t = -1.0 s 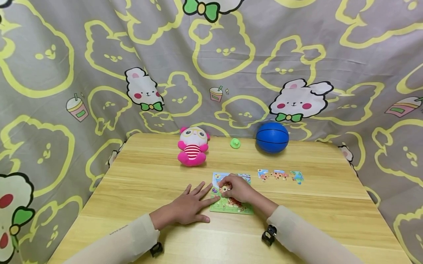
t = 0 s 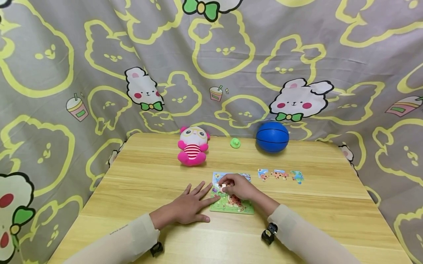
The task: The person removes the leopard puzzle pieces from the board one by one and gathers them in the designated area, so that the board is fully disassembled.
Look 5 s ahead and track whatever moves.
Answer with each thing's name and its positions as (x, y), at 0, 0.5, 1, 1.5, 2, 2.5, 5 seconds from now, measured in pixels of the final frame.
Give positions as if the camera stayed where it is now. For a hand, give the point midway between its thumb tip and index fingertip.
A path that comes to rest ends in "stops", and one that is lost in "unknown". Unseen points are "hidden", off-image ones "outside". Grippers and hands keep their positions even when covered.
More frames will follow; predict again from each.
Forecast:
puzzle piece with purple bug and leopard cheek: (219, 189) (219, 189) (219, 188) (223, 186) (230, 186) (246, 184) (264, 190)
right hand: (221, 189) (221, 187) (221, 186) (225, 182) (235, 183) (249, 184) (267, 187)

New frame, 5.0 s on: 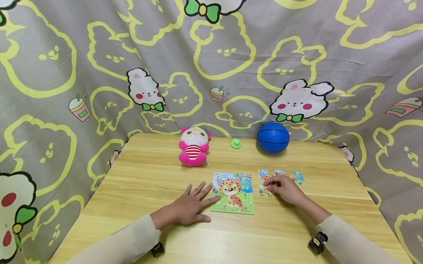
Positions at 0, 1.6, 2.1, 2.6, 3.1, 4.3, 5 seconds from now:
right hand: (267, 188) (253, 185) (241, 185) (234, 187) (232, 189) (232, 190) (233, 186)

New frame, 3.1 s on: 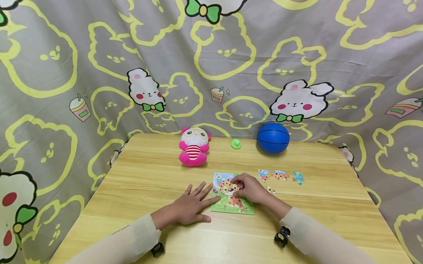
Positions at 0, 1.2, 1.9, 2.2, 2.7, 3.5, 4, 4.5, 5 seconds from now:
puzzle piece with leopard face: (232, 191) (232, 190) (231, 190) (232, 189) (234, 190) (252, 190) (266, 190) (278, 190) (282, 190)
right hand: (232, 189) (233, 191) (233, 186) (234, 184) (236, 184) (252, 181) (265, 181) (278, 182) (283, 185)

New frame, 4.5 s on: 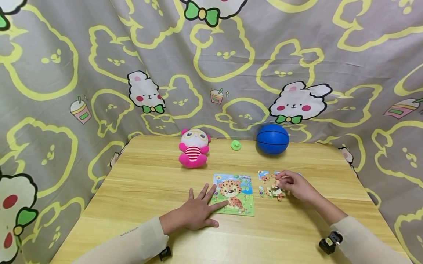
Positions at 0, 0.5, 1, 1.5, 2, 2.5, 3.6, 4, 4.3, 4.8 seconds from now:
right hand: (278, 183) (283, 186) (283, 187) (283, 186) (284, 186) (283, 186) (257, 186) (247, 190) (243, 192) (243, 195)

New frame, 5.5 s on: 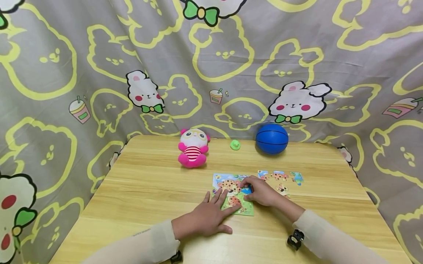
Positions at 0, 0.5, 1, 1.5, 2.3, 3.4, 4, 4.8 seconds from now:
blue and green puzzle edge piece: (246, 192) (245, 192) (245, 193) (251, 191) (279, 191) (298, 192) stops
right hand: (243, 195) (243, 192) (244, 189) (251, 187) (275, 185) (300, 188) stops

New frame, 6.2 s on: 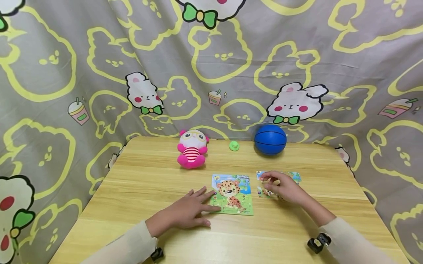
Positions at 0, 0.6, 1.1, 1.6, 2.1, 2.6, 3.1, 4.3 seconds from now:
right hand: (264, 183) (244, 188) (227, 198) (219, 203) (217, 203) (218, 204) (219, 200) (220, 195)

